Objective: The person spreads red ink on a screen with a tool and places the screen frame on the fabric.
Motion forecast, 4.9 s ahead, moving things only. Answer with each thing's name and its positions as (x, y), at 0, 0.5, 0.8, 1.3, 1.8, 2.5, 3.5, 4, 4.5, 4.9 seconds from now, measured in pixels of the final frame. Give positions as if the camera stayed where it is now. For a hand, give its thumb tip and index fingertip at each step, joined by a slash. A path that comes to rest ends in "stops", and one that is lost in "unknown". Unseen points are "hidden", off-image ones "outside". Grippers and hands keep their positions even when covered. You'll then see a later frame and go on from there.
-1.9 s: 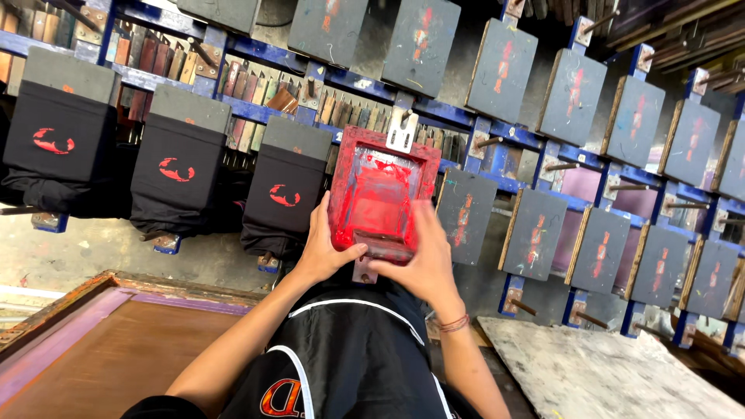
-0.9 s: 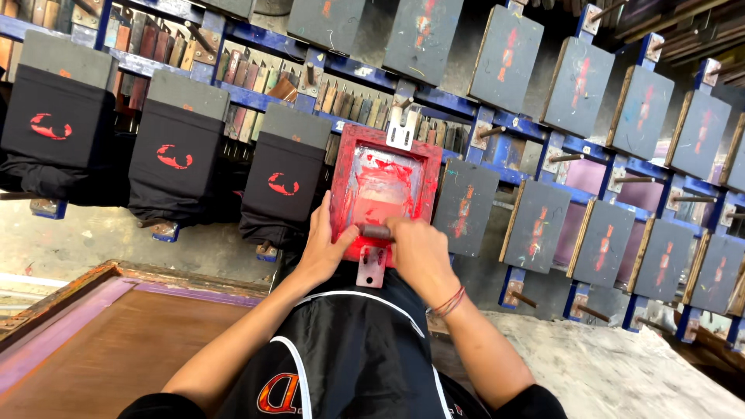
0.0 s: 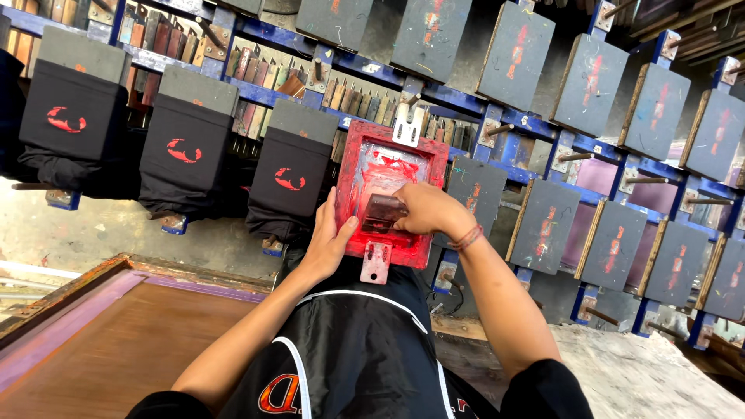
small red screen printing frame: (390, 192) (388, 189) (389, 192) (390, 193) (387, 191) (387, 196) (230, 236) outside outside outside
small brown squeegee: (385, 209) (382, 228) (389, 217) (388, 185) (384, 227) (417, 175) (296, 215) outside outside outside
left hand: (355, 218)/(333, 187) (353, 217)/(333, 187) (352, 217)/(334, 188) (352, 216)/(334, 187) (350, 215)/(333, 188) (348, 214)/(331, 188) (150, 276)/(148, 245) outside outside outside
right hand: (394, 226)/(397, 213) (394, 243)/(392, 230) (402, 230)/(402, 218) (400, 199)/(400, 187) (405, 243)/(389, 223) (410, 191)/(422, 189) (295, 215)/(304, 196) outside outside outside

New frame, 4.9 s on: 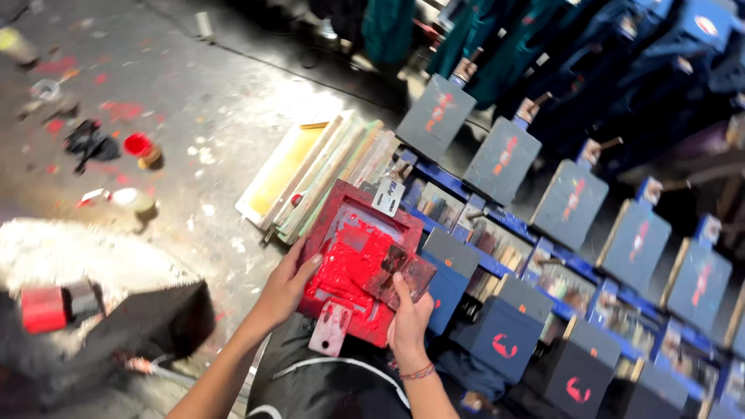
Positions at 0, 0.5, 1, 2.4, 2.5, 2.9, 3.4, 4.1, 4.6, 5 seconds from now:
small red screen printing frame: (359, 263) (359, 234) (364, 228) (358, 221) (359, 223) (358, 223) (357, 220) (372, 231) (441, 277) (441, 280)
small brown squeegee: (399, 276) (394, 253) (399, 256) (354, 225) (338, 240) (365, 239) (343, 246) (350, 274) (435, 317) (431, 325)
left hand: (317, 256)/(306, 233) (328, 222)/(316, 208) (327, 229)/(318, 204) (312, 223)/(315, 206) (310, 225)/(314, 207) (311, 227)/(313, 209) (319, 247)/(312, 205) (336, 276)/(322, 207) (430, 310)/(393, 255) (419, 320)/(391, 260)
right hand: (398, 275)/(401, 265) (387, 244)/(397, 244) (390, 249)/(401, 249) (362, 246)/(358, 229) (358, 244)/(344, 236) (376, 260)/(370, 233) (350, 268)/(347, 241) (389, 292)/(422, 260) (466, 327)/(483, 300) (452, 341)/(483, 303)

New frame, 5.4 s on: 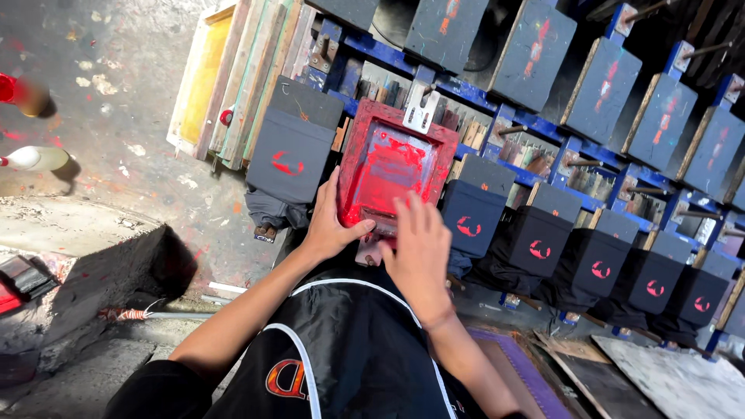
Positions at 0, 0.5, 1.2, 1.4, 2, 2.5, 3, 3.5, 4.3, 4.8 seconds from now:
small red screen printing frame: (396, 175) (397, 174) (401, 175) (444, 195) (499, 222) (497, 210) (496, 215) (494, 209) (496, 211) (571, 239)
small brown squeegee: (382, 221) (392, 197) (391, 226) (431, 250) (500, 266) (496, 257) (485, 259) (470, 254) (490, 258) (575, 281)
left hand: (373, 226)/(336, 166) (369, 223)/(337, 165) (379, 232)/(339, 163) (423, 257)/(379, 175) (500, 260)/(442, 207) (496, 256)/(445, 199) (480, 260)/(435, 201) (476, 257)/(435, 199) (480, 265)/(440, 200) (577, 278)/(520, 225)
right hand: (382, 250)/(396, 201) (411, 218)/(400, 194) (416, 235)/(449, 185) (468, 260)/(487, 210) (522, 257)/(528, 221) (515, 255)/(529, 215) (484, 278)/(530, 229) (486, 270)/(476, 249) (515, 268)/(531, 219) (598, 274)/(593, 243)

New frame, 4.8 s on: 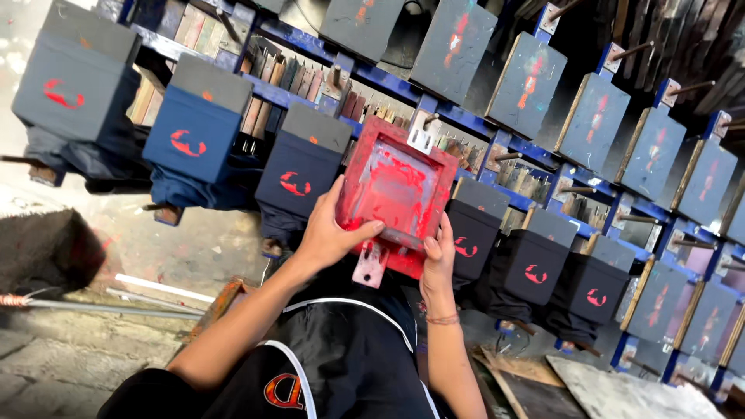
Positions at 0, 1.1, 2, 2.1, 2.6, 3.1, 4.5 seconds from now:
small red screen printing frame: (396, 196) (400, 194) (399, 195) (416, 202) (494, 228) (486, 233) (505, 235)
small brown squeegee: (390, 240) (386, 219) (388, 244) (403, 255) (494, 274) (476, 277) (498, 287)
left hand: (379, 231)/(338, 177) (372, 243)/(342, 185) (373, 252)/(342, 184) (388, 265)/(353, 186) (492, 270)/(441, 210) (466, 279)/(428, 218) (489, 295)/(449, 221)
right hand: (426, 236)/(442, 210) (404, 237)/(392, 218) (410, 253)/(443, 210) (428, 270)/(458, 217) (517, 267)/(523, 236) (501, 290)/(534, 250) (526, 296)/(536, 245)

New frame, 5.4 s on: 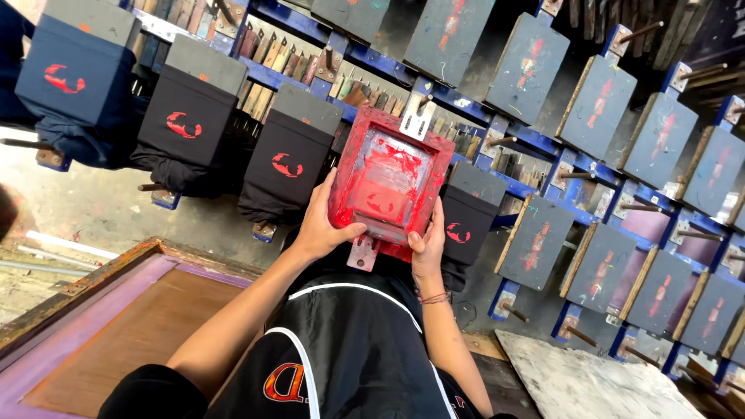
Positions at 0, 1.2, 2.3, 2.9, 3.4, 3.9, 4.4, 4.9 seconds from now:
small red screen printing frame: (391, 184) (388, 174) (482, 210) stops
small brown squeegee: (381, 230) (368, 220) (480, 256) (471, 263) (484, 227) (496, 238) (458, 260) (462, 257)
left hand: (364, 232)/(331, 169) (359, 230)/(333, 163) (474, 250)/(427, 196) (461, 268)/(422, 206) (454, 258)/(424, 203) (452, 250)/(425, 201) (441, 241)/(425, 204) (445, 241)/(426, 203)
right hand: (410, 232)/(439, 195) (381, 229)/(376, 222) (505, 250)/(517, 220) (468, 286)/(509, 237) (482, 245)/(492, 241) (487, 250)/(507, 241) (473, 251)/(460, 252) (480, 273)/(465, 247)

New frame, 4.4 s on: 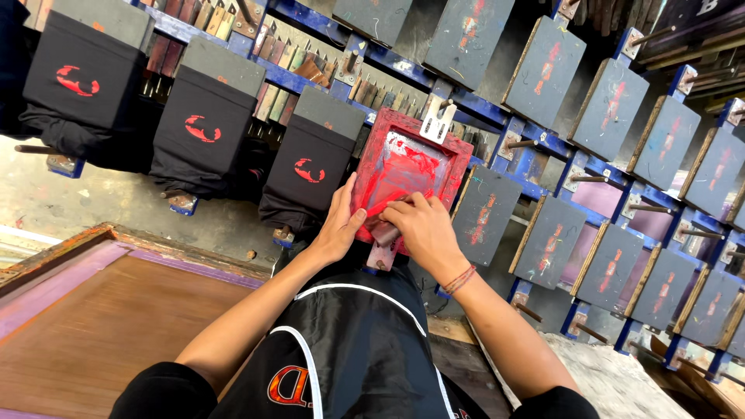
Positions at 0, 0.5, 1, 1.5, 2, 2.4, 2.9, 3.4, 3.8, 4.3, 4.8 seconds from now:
small red screen printing frame: (410, 182) (410, 182) (411, 182) (410, 183) (408, 198) stops
small brown squeegee: (388, 230) (393, 228) (405, 195) (399, 231) (404, 245) (395, 235) (410, 211) (408, 209) (413, 204) (397, 230) (404, 217)
left hand: (365, 209)/(354, 172) (368, 209)/(355, 171) (378, 222)/(354, 171) (388, 243)/(352, 173) (396, 250)/(352, 184) (385, 234)/(352, 184) (375, 219)/(354, 182) stops
right hand: (403, 221)/(390, 222) (412, 245)/(397, 218) (421, 218)/(411, 187) (396, 257)/(458, 193) (431, 254)/(455, 214) (413, 254)/(402, 235) (418, 229)/(416, 211) (417, 225)/(416, 216) (420, 223)/(421, 213) (411, 247)/(408, 231) (415, 230)/(416, 219)

